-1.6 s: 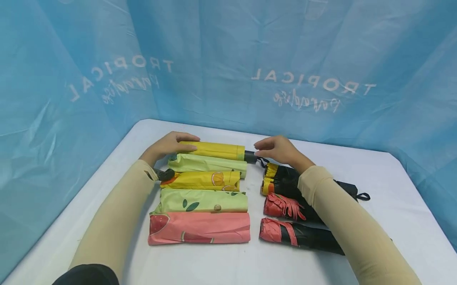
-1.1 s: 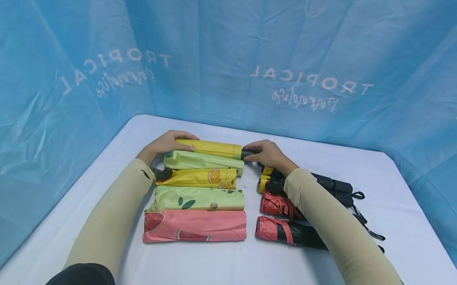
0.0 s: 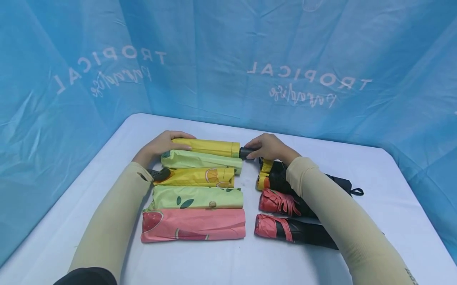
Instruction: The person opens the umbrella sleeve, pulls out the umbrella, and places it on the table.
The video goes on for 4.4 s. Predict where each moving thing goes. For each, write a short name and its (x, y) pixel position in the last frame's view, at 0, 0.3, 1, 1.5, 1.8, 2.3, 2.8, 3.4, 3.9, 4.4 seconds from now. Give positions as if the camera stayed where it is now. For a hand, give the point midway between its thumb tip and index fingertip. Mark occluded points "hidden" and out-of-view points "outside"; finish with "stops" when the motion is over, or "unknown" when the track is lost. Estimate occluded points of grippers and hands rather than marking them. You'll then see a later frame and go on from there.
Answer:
black folded umbrella with yellow tip: (244, 153) (245, 152) (246, 152) (248, 153) (248, 152) (248, 152) (249, 153) (252, 153) (260, 154) (266, 154)
right hand: (241, 153) (247, 152) (255, 154) (263, 154) (267, 155) (270, 155) (276, 156) (279, 156) (290, 157) (291, 158)

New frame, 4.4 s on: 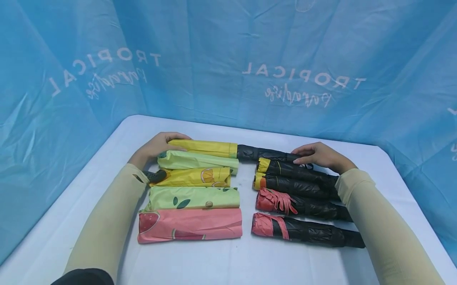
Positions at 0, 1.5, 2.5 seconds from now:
black folded umbrella with yellow tip: (262, 154) (279, 154) (295, 158)
right hand: (287, 157) (303, 157) (321, 163)

